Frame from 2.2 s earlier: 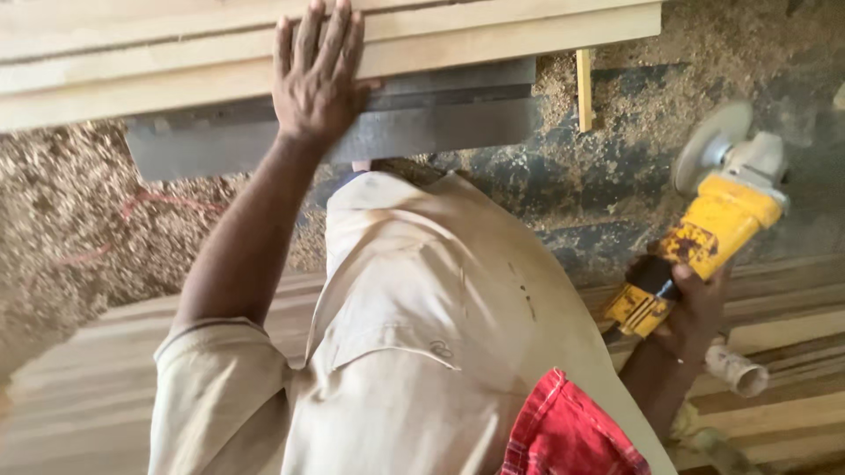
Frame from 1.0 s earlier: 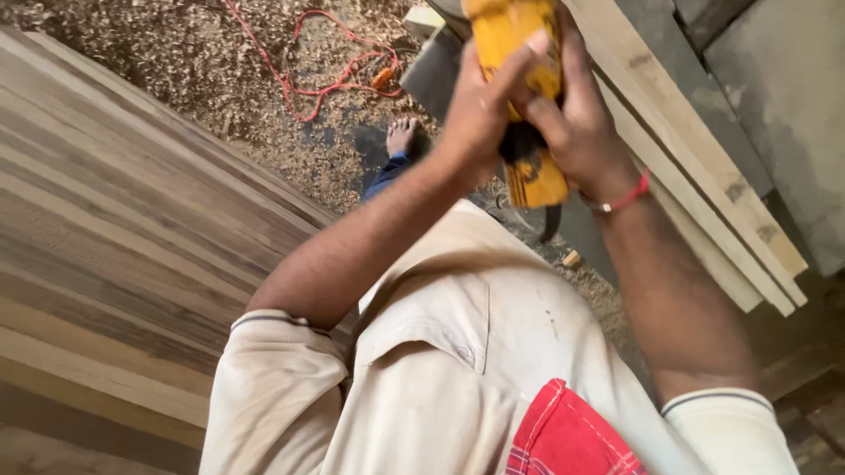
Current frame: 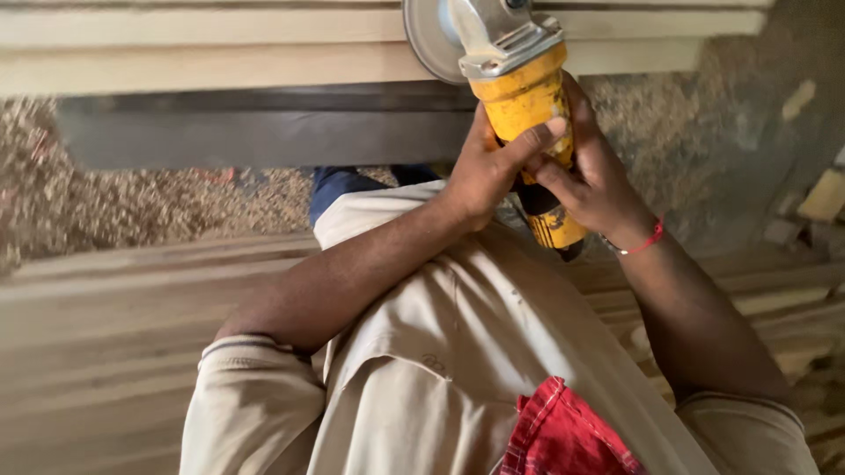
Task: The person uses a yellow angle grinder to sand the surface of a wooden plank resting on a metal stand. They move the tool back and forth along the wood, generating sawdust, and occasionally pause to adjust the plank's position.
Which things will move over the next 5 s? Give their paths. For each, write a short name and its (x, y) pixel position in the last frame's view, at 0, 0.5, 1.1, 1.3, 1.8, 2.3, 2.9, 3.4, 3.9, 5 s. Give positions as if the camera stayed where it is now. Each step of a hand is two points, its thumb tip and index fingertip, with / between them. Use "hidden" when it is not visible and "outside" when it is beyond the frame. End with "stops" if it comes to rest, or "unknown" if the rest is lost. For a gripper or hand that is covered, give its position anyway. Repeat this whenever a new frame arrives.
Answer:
yellow angle grinder: (520, 103) (741, 131) (542, 95) (368, 71) outside (499, 105) (814, 142) (771, 201) (799, 190) (710, 128)
stack of pale wooden planks: (284, 40) (284, 40) (284, 40) (284, 40) (284, 40) (284, 40) (363, 6) outside outside outside
left hand: (552, 129)/(535, 96) (763, 159)/(731, 131) (569, 129)/(551, 93) (392, 93)/(384, 58) outside/(4, 58) (482, 170)/(463, 127) (462, 10)/outside (501, 27)/outside outside (509, 114)/(524, 107)
right hand: (531, 163)/(557, 71) (747, 176)/(752, 123) (544, 155)/(563, 79) (399, 130)/(375, 43) (36, 124)/(17, 51) (508, 158)/(526, 82) (792, 171)/(785, 151) (749, 231)/(746, 212) (772, 225)/(767, 207) (692, 185)/(717, 133)

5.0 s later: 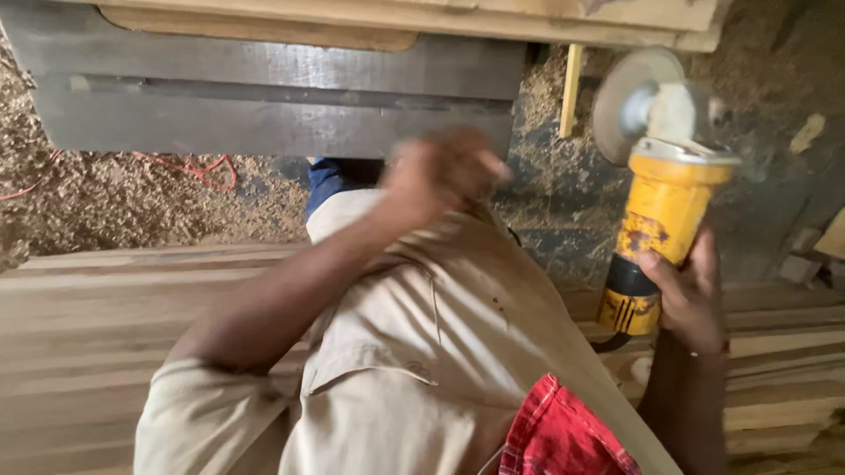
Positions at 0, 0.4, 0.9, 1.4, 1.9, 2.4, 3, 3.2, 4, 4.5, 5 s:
yellow angle grinder: (665, 201) (519, 169) (171, 115) (12, 110) (570, 195) (616, 219) (184, 157) (85, 136) (135, 123) (323, 165) (588, 230)
left hand: (465, 166)/(482, 161) (544, 200)/(559, 178) (178, 133)/(209, 99) (15, 131)/(55, 94) (590, 223)/(589, 199) (622, 264)/(615, 213) (225, 173)/(234, 136) (106, 145)/(127, 110) (172, 137)/(183, 106) (369, 185)/(367, 158) (602, 264)/(583, 210)
right hand: (645, 255)/(674, 206) (504, 237)/(525, 146) (196, 187)/(178, 84) (108, 184)/(54, 54) (562, 260)/(590, 177) (570, 283)/(611, 218) (240, 215)/(173, 128) (165, 187)/(73, 94) (207, 181)/(134, 89) (353, 214)/(338, 139) (565, 264)/(601, 215)

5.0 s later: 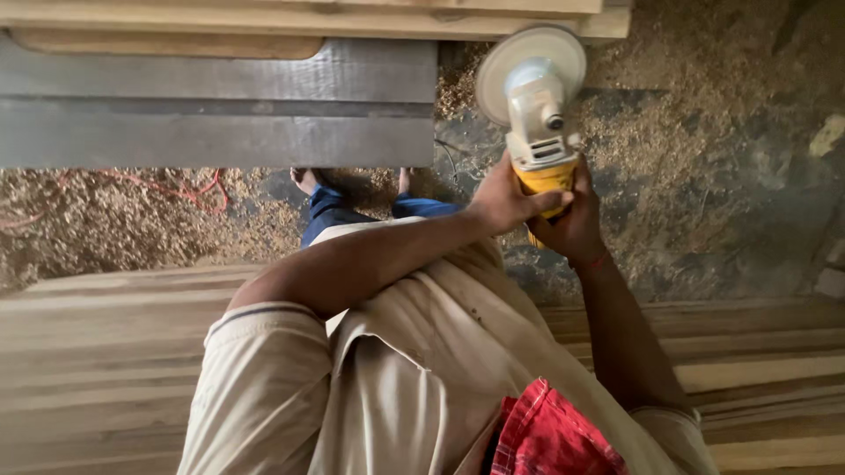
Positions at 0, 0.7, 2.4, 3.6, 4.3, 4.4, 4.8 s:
yellow angle grinder: (544, 165) (658, 239) (690, 188) (200, 147) (277, 148) (347, 147) (514, 140)
stack of pale wooden planks: (198, 16) outside hidden (146, 81) stops
left hand: (564, 200)/(541, 148) (361, 14)/outside unknown
right hand: (522, 204)/(552, 145) (621, 258)/(663, 236) (640, 205)/(679, 176) (237, 209)/(216, 123) (302, 198)/(281, 112) (367, 195)/(356, 114) (510, 181)/(526, 118)

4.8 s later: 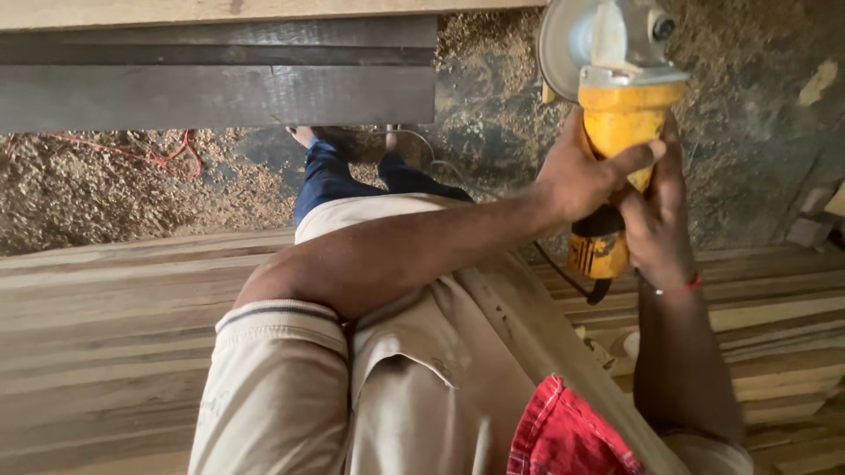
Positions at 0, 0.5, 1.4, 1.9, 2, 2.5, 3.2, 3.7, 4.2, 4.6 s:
yellow angle grinder: (623, 129) (370, 114) (34, 115) (260, 142) (253, 146) (80, 177) (90, 170) (85, 150) (134, 155) (113, 130)
left hand: (651, 150)/(609, 114) (401, 128)/(381, 95) (50, 132)/(67, 104) (263, 161)/(255, 126) (253, 163)/(245, 127) (83, 168)/(84, 137) (91, 172)/(101, 132) (97, 157)/(105, 112) (134, 159)/(150, 130) (128, 135)/(138, 109)
right hand: (615, 174)/(649, 107) (376, 169)/(375, 81) (134, 161)/(74, 87) (295, 175)/(288, 121) (295, 175)/(287, 131) (112, 228)/(96, 152) (162, 253)/(122, 167) (144, 252)/(116, 161) (188, 251)/(166, 149) (181, 231)/(134, 123)

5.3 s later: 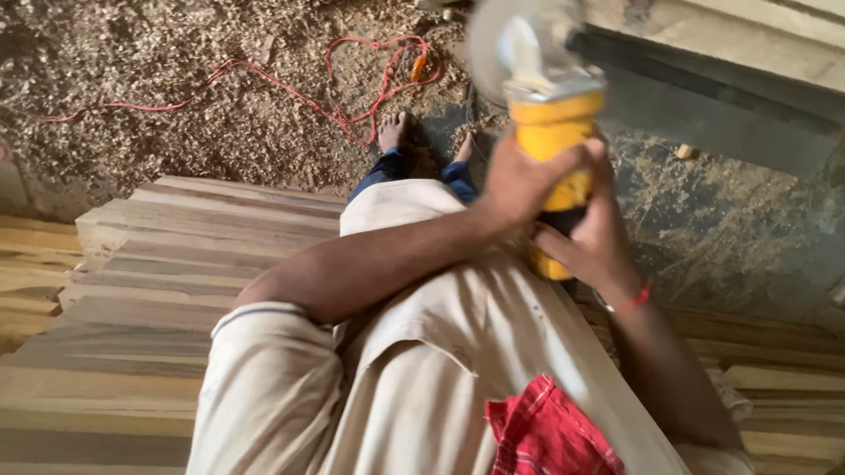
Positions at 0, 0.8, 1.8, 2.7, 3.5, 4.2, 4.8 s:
yellow angle grinder: (554, 132) (470, 116) (736, 192) (349, 83) (760, 182) outside (782, 213)
left hand: (586, 148)/(568, 120) (510, 130)/(504, 108) (775, 218)/(734, 178) (376, 90)/(381, 69) (802, 208)/(776, 180) outside (822, 242)/(802, 218)
right hand: (527, 225)/(575, 133) (476, 217)/(530, 107) (677, 261)/(754, 204) (382, 188)/(402, 62) (706, 267)/(799, 185) (827, 288)/outside (734, 290)/(834, 223)

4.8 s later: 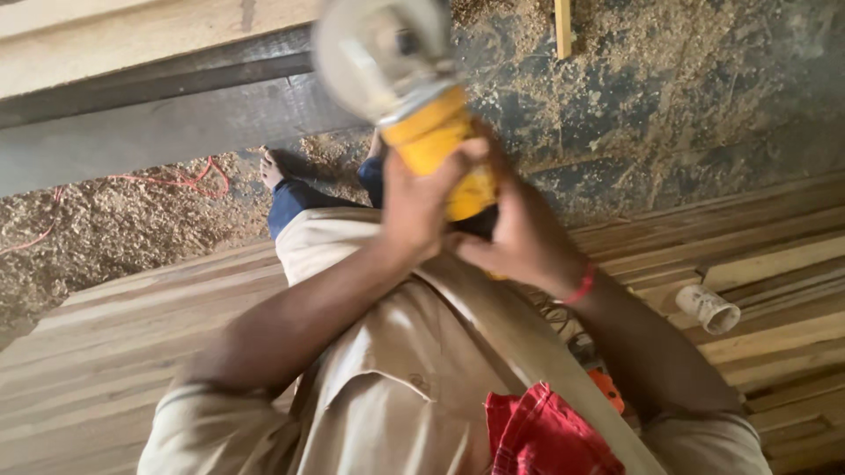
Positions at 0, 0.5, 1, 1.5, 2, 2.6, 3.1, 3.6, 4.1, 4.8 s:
yellow angle grinder: (429, 139) (689, 78) (382, 143) (47, 217) outside (225, 187) outside (222, 178) outside (343, 159)
left hand: (477, 152)/(468, 128) (732, 99)/(674, 69) (418, 152)/(405, 120) (52, 223)/(69, 193) outside/(15, 212) (243, 202)/(238, 168) (13, 229)/(46, 201) (247, 189)/(255, 155) (29, 235)/(52, 208) (379, 175)/(376, 149)
right hand: (447, 236)/(478, 125) (636, 173)/(708, 86) (407, 237)/(407, 125) (154, 287)/(78, 181) (69, 300)/(10, 200) (244, 263)/(240, 191) (81, 289)/(24, 193) (245, 255)/(221, 187) (91, 290)/(38, 218) (383, 240)/(387, 147)

